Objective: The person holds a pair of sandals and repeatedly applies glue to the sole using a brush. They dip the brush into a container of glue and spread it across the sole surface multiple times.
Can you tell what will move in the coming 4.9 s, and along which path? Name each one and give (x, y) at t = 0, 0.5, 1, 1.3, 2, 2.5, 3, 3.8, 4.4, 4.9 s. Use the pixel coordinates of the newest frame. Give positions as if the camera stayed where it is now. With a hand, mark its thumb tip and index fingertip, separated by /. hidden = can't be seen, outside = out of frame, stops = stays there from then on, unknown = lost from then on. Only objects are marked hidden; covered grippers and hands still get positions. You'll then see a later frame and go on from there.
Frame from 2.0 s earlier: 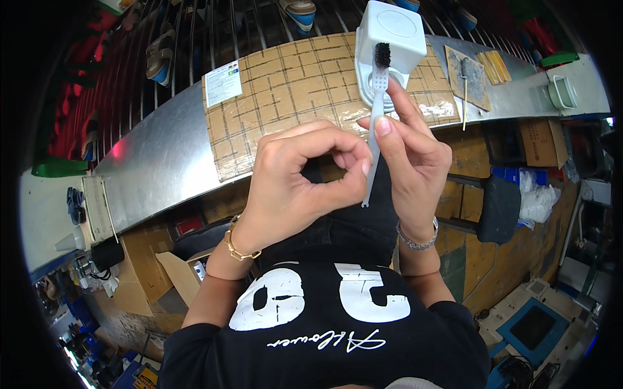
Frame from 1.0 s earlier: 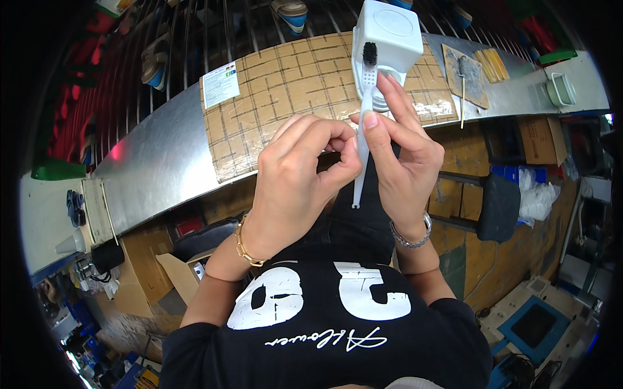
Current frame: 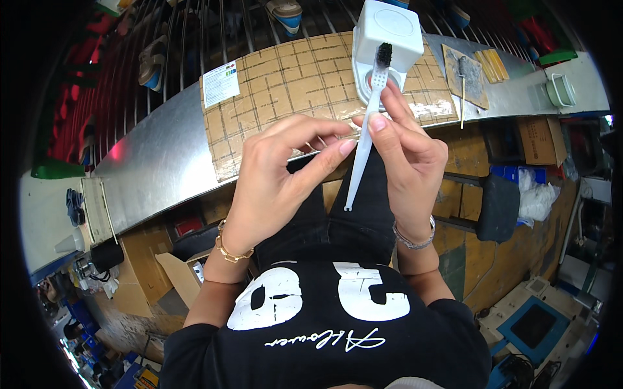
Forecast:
white toothbrush with black bristles: (370, 119) (359, 124) (405, 118) (406, 115) (389, 107) (414, 90) (409, 93) (416, 98) stops
beige strap sandal on blue last: (285, 14) (285, 14) (285, 14) (285, 14) (270, 1) (261, 30) (262, 42) (282, 26) (290, 0) (253, 106)
left hand: (347, 152)/(344, 128) (343, 152)/(337, 142) (312, 117)/(307, 133) (333, 116)/(331, 95) (302, 18)/(269, 1) (213, 25)/(280, 17) (276, 45)/(289, 46) (271, 37)/(252, 13) (285, 23)/outside (263, 140)/(212, 104)
right hand: (370, 124)/(359, 111) (357, 132)/(352, 119) (417, 112)/(390, 123) (413, 111)/(399, 126) (402, 113)/(398, 105) (425, 98)/(425, 92) (419, 101)/(419, 92) (424, 105)/(425, 98) stops

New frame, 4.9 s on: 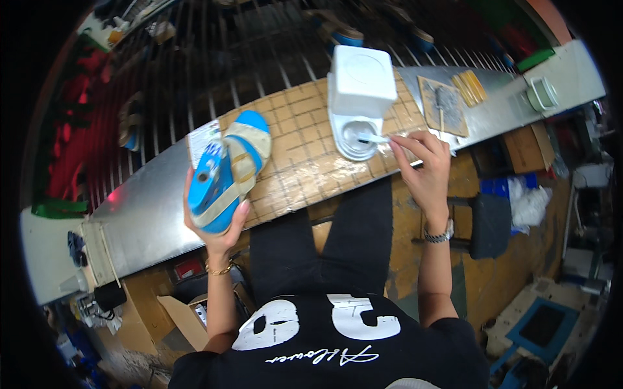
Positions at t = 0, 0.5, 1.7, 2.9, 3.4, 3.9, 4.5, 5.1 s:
white toothbrush with black bristles: (386, 141) (383, 133) (424, 102) (382, 163) (378, 183) (376, 205) (368, 188) (378, 224)
beige strap sandal on blue last: (230, 170) (226, 184) (273, 224) (317, 226) (319, 224) (324, 210) (301, 204) (308, 200)
left hand: (242, 203)/(193, 170) (210, 241)/(175, 169) (303, 227)/(246, 164) (301, 224)/(293, 201) (301, 225)/(296, 199) (285, 209)/(264, 164) (276, 204)/(263, 180) (278, 203)/(262, 169)
right hand: (397, 146)/(397, 138) (394, 139)/(396, 132) (430, 119)/(437, 105) (393, 164)/(397, 150) (394, 183)/(394, 167) (391, 194)/(391, 178) (384, 194)/(388, 176) (383, 226)/(389, 204)

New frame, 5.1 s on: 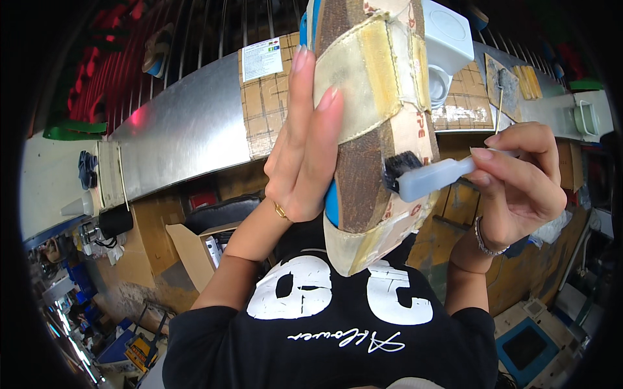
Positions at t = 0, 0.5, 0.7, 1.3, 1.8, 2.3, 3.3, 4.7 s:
white toothbrush with black bristles: (456, 168) (447, 195) (461, 157) (441, 148) (445, 184) (440, 204) (435, 187) (437, 176)
beige strap sandal on blue last: (375, 126) (379, 118) (379, 119) (373, 105) (380, 112) (386, 118) (373, 99) (358, 130)
left hand: (335, 125)/(331, 78) (350, 116)/(325, 63) (357, 109)/(320, 57) (370, 92)/(300, 40) (383, 90)/(324, 29) (380, 92)/(348, 39) (364, 85)/(327, 32) (366, 103)/(355, 62)
right hand: (459, 173)/(474, 147) (446, 203)/(465, 182) (467, 151)/(473, 131) (444, 159)/(462, 135) (436, 191)/(457, 167) (436, 214)/(455, 188) (429, 210)/(456, 194) (440, 186)/(452, 163)

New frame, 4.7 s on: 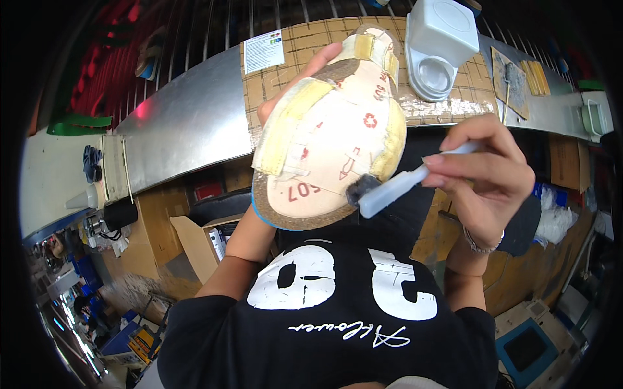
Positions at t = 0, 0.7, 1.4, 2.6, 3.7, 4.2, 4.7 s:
white toothbrush with black bristles: (414, 177) (459, 85) (490, 75) (494, 117) (485, 148) (475, 158) (460, 102)
beige strap sandal on blue last: (336, 126) (297, 117) (361, 127) (421, 129) (426, 142) (421, 145) (394, 132)
left hand: (342, 98)/(333, 56) (229, 65)/(339, 57) (302, 78)/(362, 81) (381, 127)/(425, 112) (380, 101)/(428, 97) (379, 65)/(434, 82) (301, 40)/(411, 43)
right hand: (419, 187)/(430, 163) (466, 89)/(469, 88) (492, 87)/(498, 75) (504, 124)/(517, 109) (497, 148)/(507, 125) (479, 159)/(495, 139) (477, 105)/(479, 88)

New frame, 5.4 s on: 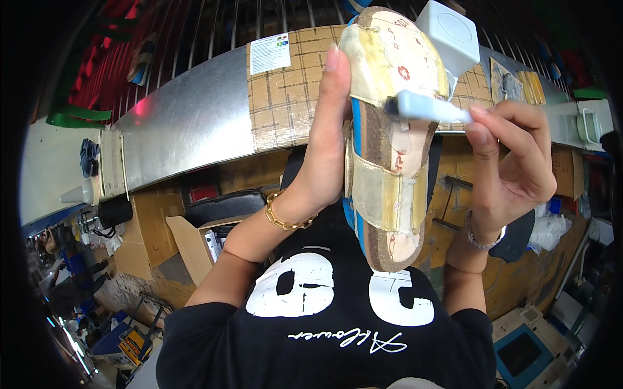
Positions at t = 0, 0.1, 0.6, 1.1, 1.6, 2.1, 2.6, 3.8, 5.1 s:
white toothbrush with black bristles: (453, 114) (452, 123) (447, 152) (445, 165) (437, 211) (430, 160) (436, 173) (409, 192) (443, 76)
beige strap sandal on blue last: (389, 138) (388, 138) (392, 135) (389, 132) (379, 129) (326, 92) (327, 92) (375, 131) (374, 125)
left hand: (323, 40)/(407, 55) (320, 39)/(407, 55) (307, 41)/(402, 49) (322, 33)/(395, 35) (296, 84)/(300, 36) (205, 62)/(292, 14) (210, 61)/(287, 16) (345, 34)/(406, 58) (322, 30)/(389, 47)
right hand: (458, 120)/(474, 101) (458, 127)/(471, 108) (459, 151)/(463, 133) (460, 165)/(463, 144) (452, 199)/(453, 178) (438, 167)/(444, 146) (425, 189)/(440, 170) (417, 197)/(420, 177) (449, 85)/(452, 70)

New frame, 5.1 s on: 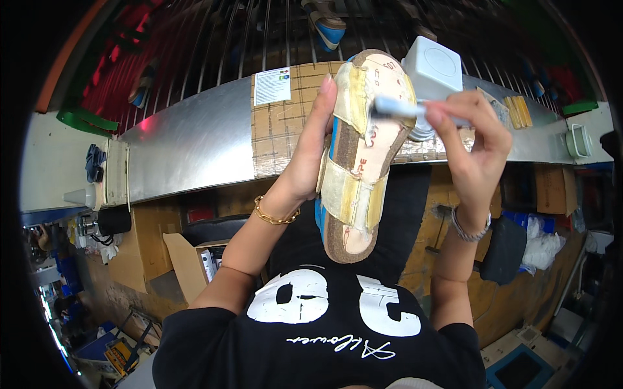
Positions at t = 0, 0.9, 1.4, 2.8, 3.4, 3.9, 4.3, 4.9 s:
white toothbrush with black bristles: (423, 111) (450, 130) (443, 140) (443, 125) (449, 132) (464, 145) (469, 110) (480, 125)
beige strap sandal on blue last: (362, 156) (280, 97) (224, 42) (229, 36) stops
beige strap sandal on blue last: (327, 24) (327, 24) (327, 24) (314, 111) (347, 164) (397, 163) (404, 168) (407, 171)
left hand: (322, 74)/(379, 87) (235, 66)/(293, 60) (203, 53)/(222, 48) (255, 134)/(305, 56) (362, 163)/(323, 101) (389, 149)/(371, 105) (387, 163)/(386, 118) (388, 181)/(394, 125)
right hand: (429, 119)/(432, 105) (451, 143)/(439, 133) (444, 151)/(434, 144) (451, 133)/(453, 127) (456, 135)/(452, 139) (466, 153)/(474, 136) (482, 122)/(486, 103) (490, 135)/(498, 118)

